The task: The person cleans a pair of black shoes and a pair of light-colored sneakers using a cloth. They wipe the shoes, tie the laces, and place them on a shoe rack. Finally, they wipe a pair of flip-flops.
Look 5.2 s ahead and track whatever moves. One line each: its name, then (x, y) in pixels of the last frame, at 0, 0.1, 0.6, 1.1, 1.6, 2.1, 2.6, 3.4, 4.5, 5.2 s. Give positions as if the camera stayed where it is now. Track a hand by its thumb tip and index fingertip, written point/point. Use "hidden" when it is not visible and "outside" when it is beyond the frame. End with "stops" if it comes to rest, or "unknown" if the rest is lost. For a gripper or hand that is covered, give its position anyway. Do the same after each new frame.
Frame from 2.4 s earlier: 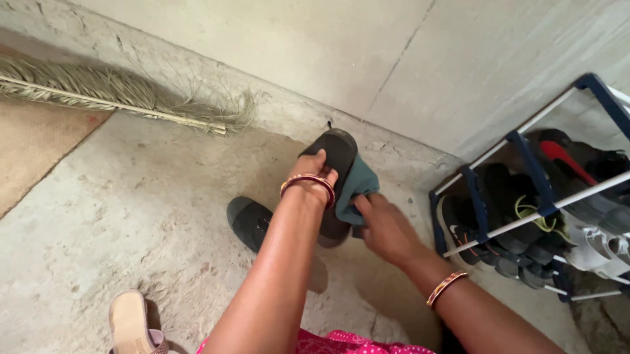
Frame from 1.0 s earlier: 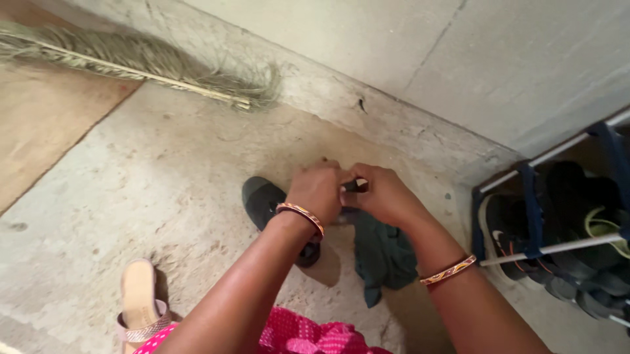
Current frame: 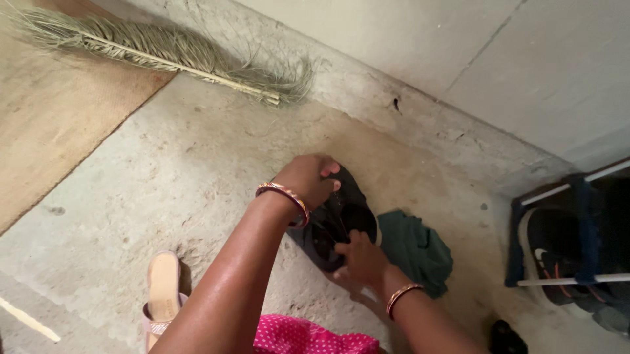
black shoe: (351, 204) (352, 206) (376, 119) (357, 207) (361, 214) (365, 223) outside hidden hidden outside
black shoe: (318, 237) (317, 234) (359, 144) (314, 210) (352, 159) (321, 232) (472, 319) hidden outside outside
left hand: (335, 184)/(332, 169) (331, 178)/(327, 162) (283, 113)/(277, 99) (287, 113)/(281, 98) (293, 121)/(288, 104) (321, 117)/(314, 101) (477, 146)/(480, 119) outside outside outside
right hand: (339, 274)/(338, 251) (333, 270)/(342, 251) (375, 139)/(378, 154) (319, 257)/(333, 248) (362, 166)/(373, 175) (328, 273)/(346, 267) (465, 304)/(470, 301) unknown

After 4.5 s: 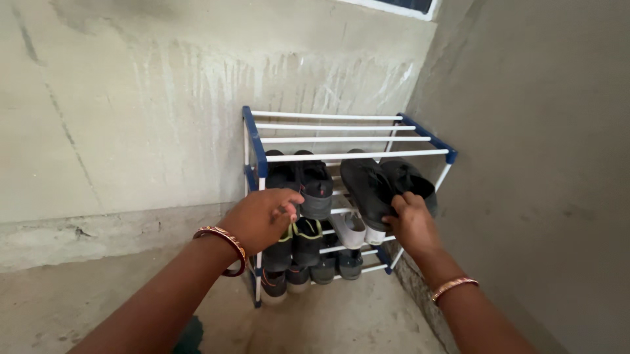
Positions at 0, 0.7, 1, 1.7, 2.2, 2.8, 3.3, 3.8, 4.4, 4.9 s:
black shoe: (407, 183) (376, 168) (381, 169) (438, 217) (438, 217) (438, 217) (438, 217) (438, 217) hidden hidden
black shoe: (367, 190) (345, 173) (350, 174) (400, 211) (400, 211) (400, 211) (400, 211) (400, 211) hidden hidden
cream and teal sneaker: hidden hidden hidden hidden hidden hidden hidden outside outside (65, 334)
left hand: (289, 217)/(298, 201) (290, 203)/(298, 192) (302, 200)/(309, 189) (411, 283)/(423, 266) outside outside outside outside outside/(29, 332) outside
right hand: (386, 219)/(394, 206) (362, 197)/(367, 185) (371, 201)/(373, 173) (454, 289)/(454, 271) outside unknown

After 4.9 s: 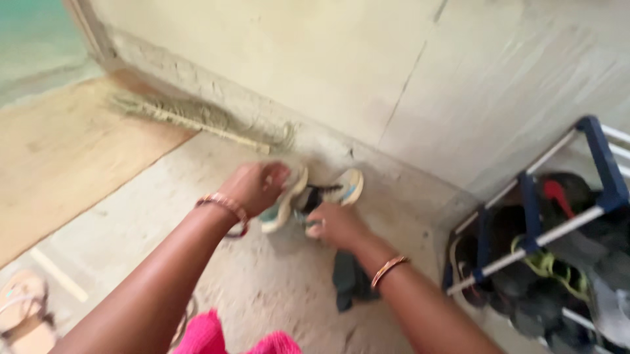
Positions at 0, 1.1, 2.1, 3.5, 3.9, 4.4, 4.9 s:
teal cloth: (352, 279) (352, 279) (308, 237) (217, 188) (268, 121) (247, 214) (196, 183)
cream and teal sneaker: (285, 200) (237, 188) (244, 181) (218, 213) (218, 213) (218, 213) (226, 220)
cream and teal sneaker: (331, 198) (307, 189) stops
left hand: (282, 183)/(286, 174) (206, 180)/(212, 171) (230, 210)/(235, 200) (216, 221)/(219, 214) (197, 219)/(199, 211) (201, 223)/(205, 214) (229, 228)/(232, 226)
right hand: (315, 228)/(313, 217) (305, 198)/(306, 192) (308, 228)/(317, 206) (264, 215)/(267, 206) (319, 129)/(320, 136) (289, 245)/(291, 244) (247, 221)/(252, 227)

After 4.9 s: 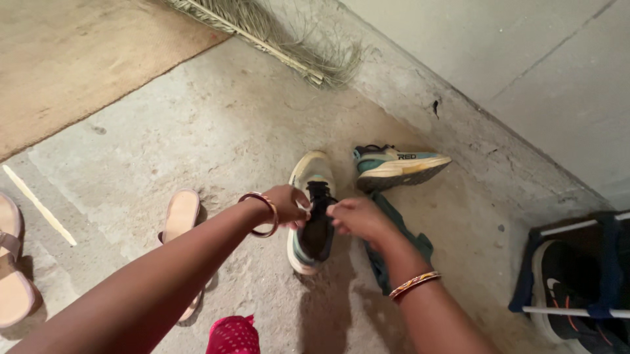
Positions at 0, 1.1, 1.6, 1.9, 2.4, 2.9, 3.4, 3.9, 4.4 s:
cream and teal sneaker: (312, 211) (321, 136) (325, 179) (331, 186) (317, 194) (313, 194) (310, 231) (314, 225) (321, 175)
left hand: (305, 214)/(305, 207) (282, 142)/(282, 159) (294, 155)/(296, 166) (301, 156)/(306, 178) (291, 185)/(295, 191) (297, 149)/(304, 173) (286, 187)/(284, 207) (312, 164)/(312, 177) (289, 148)/(296, 168)
right hand: (331, 210)/(332, 216) (350, 183)/(351, 182) (353, 200)/(351, 188) (377, 161)/(355, 181) (347, 199)/(328, 208) (345, 181)/(333, 190) (347, 212)/(330, 228) (359, 174)/(345, 188) (373, 172)/(348, 187)

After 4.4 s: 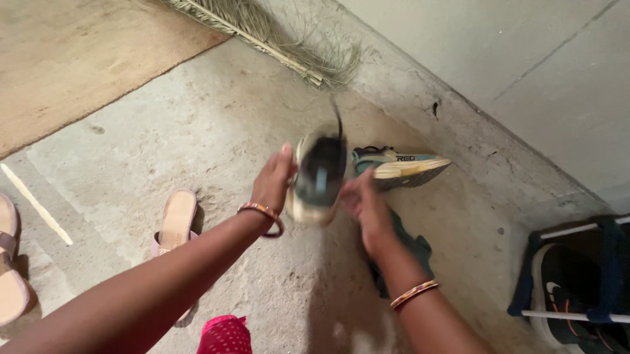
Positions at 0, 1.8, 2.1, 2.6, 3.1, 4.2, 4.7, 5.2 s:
teal cloth: (408, 254) (437, 69) (327, 183) (390, 254) (367, 245) stops
cream and teal sneaker: (319, 175) (295, 186) (295, 186) (295, 186) (295, 186) (257, 175) (238, 168) (238, 168)
cream and teal sneaker: (399, 167) (399, 167) (399, 167) (399, 167) (407, 174) (337, 192) (322, 201) (322, 201)
left hand: (287, 147)/(295, 168) (270, 167)/(282, 162) (278, 170)/(290, 168) (282, 181)/(290, 182) (279, 183)/(288, 184) (226, 171)/(228, 169) (291, 176)/(305, 168) (313, 196)/(328, 180)
right hand: (371, 172)/(347, 187) (468, 97)/(483, 76) (347, 207)/(343, 196) (398, 243)/(393, 231) (373, 204)/(381, 200) (331, 228)/(335, 223) (361, 205)/(365, 197) (337, 203)/(347, 196)

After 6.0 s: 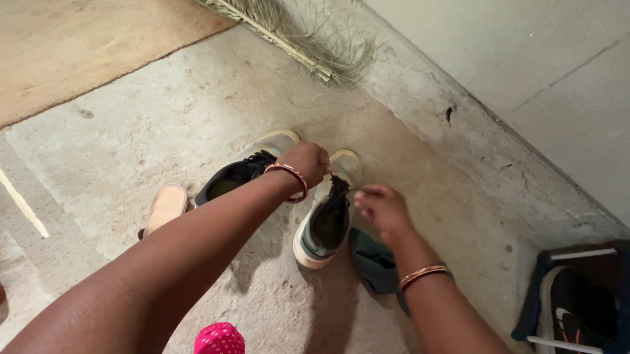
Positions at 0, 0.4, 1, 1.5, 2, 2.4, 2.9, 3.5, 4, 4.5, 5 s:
left hand: (327, 168)/(327, 168) (333, 171)/(330, 168) (321, 176)/(319, 173) (342, 171)/(349, 171) (348, 160)/(350, 170) (292, 139)/(297, 141) (319, 200)/(334, 191) (329, 192)/(336, 181) (321, 192)/(326, 186) (343, 192)/(341, 194) (350, 192)/(349, 187)
right hand: (359, 194)/(360, 190) (349, 202)/(345, 187) (436, 202)/(433, 202) (388, 166)/(385, 170) (350, 179)/(351, 166) (410, 190)/(408, 196) (349, 214)/(351, 206) (368, 205)/(370, 203) (366, 211)/(363, 212) (365, 194)/(360, 190) (358, 192)/(357, 186)

